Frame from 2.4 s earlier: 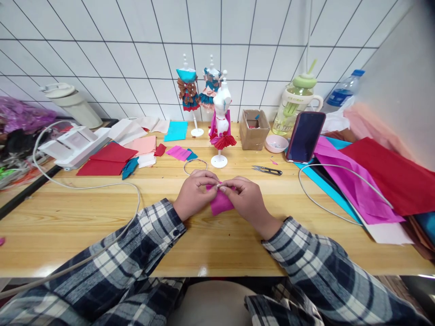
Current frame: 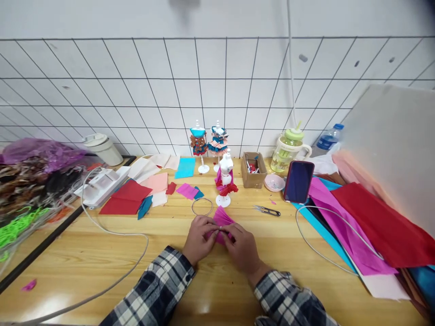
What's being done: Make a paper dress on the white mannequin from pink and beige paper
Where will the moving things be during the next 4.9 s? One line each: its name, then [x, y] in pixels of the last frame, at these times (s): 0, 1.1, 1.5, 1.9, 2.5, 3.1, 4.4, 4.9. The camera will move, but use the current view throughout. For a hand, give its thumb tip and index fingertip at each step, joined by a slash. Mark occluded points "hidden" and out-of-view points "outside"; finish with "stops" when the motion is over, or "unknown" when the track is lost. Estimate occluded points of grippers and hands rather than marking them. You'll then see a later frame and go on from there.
thin white tape roll: [202, 206] [202, 206] [202, 206] [202, 206] [202, 206] [202, 206] [209, 213] [215, 221]
left hand: [218, 229]/[222, 229] [224, 234]/[227, 236] [221, 232]/[227, 231] [221, 233]/[226, 232] [225, 237]/[228, 237] [250, 242]/[247, 233] [210, 224]/[211, 227] [221, 231]/[224, 229]
right hand: [224, 234]/[220, 230] [259, 184]/[263, 185] [261, 165]/[257, 161] [230, 229]/[226, 226] [229, 235]/[229, 236] [253, 216]/[250, 217] [235, 228]/[237, 213] [226, 231]/[222, 226]

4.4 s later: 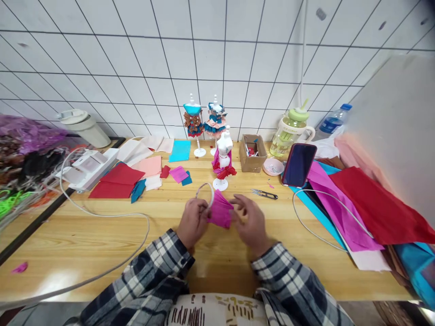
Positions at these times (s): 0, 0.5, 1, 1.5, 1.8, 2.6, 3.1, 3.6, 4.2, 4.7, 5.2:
thin white tape roll: [205, 197] [211, 205] [213, 203] [200, 195] [190, 188] stops
left hand: [206, 207]/[207, 210] [217, 214]/[220, 212] [217, 215]/[220, 213] [193, 202]/[198, 201] [190, 195]/[193, 185] [217, 204]/[224, 208] [222, 221]/[227, 213] [220, 217]/[220, 216] [221, 213]/[223, 214] [221, 214]/[223, 215] [222, 216]/[226, 217]
right hand: [232, 211]/[234, 196] [223, 214]/[219, 209] [225, 213]/[225, 203] [227, 213]/[227, 214] [228, 208]/[227, 208] [233, 207]/[230, 203] [227, 213]/[224, 211] [224, 215]/[220, 216] [225, 215]/[221, 213] [225, 216]/[220, 214] [236, 206]/[239, 208]

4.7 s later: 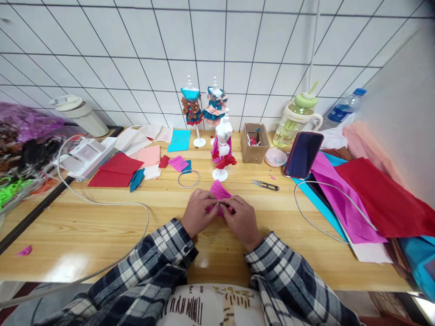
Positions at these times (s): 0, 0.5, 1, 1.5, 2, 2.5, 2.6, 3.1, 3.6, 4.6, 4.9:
pleated magenta paper piece: [220, 196] [219, 197] [210, 198] [207, 196] [214, 196] [217, 197] stops
left hand: [219, 204]/[221, 205] [220, 206]/[224, 207] [215, 203]/[220, 204] [213, 202]/[219, 204] [216, 205]/[221, 205] [221, 208]/[222, 201] [230, 218]/[228, 210] [243, 216]/[239, 207] [250, 214]/[247, 206] [248, 212]/[246, 207] [248, 211]/[243, 207]
right hand: [222, 206]/[218, 204] [234, 196]/[237, 199] [264, 138]/[258, 136] [243, 159]/[240, 158] [222, 203]/[220, 202] [247, 200]/[245, 201] [252, 199]/[249, 200] [248, 195]/[245, 195] [252, 196]/[249, 196] [251, 197]/[248, 197] [257, 196]/[253, 195]

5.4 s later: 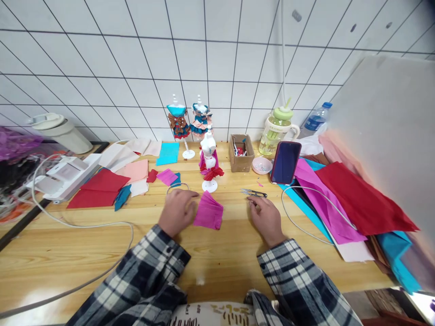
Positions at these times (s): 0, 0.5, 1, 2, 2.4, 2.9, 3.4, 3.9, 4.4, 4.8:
thin white tape roll: [177, 188] [195, 198] [206, 205] [204, 208] [193, 208] [206, 210] [206, 212] [204, 210] [202, 210] [199, 209]
left hand: [195, 204]/[198, 197] [193, 209]/[194, 211] [209, 219]/[215, 214] [208, 219]/[211, 217] [206, 214]/[201, 208] [211, 219]/[215, 216] [207, 220]/[211, 218] [208, 219]/[213, 218] [208, 222]/[213, 221] [208, 217]/[210, 220]
right hand: [252, 203]/[247, 199] [228, 210]/[227, 203] [217, 214]/[216, 206] [214, 216]/[214, 203] [212, 218]/[210, 220] [218, 213]/[219, 215] [216, 215]/[217, 217] [212, 221]/[207, 215] [213, 218]/[209, 217] [214, 221]/[207, 213]

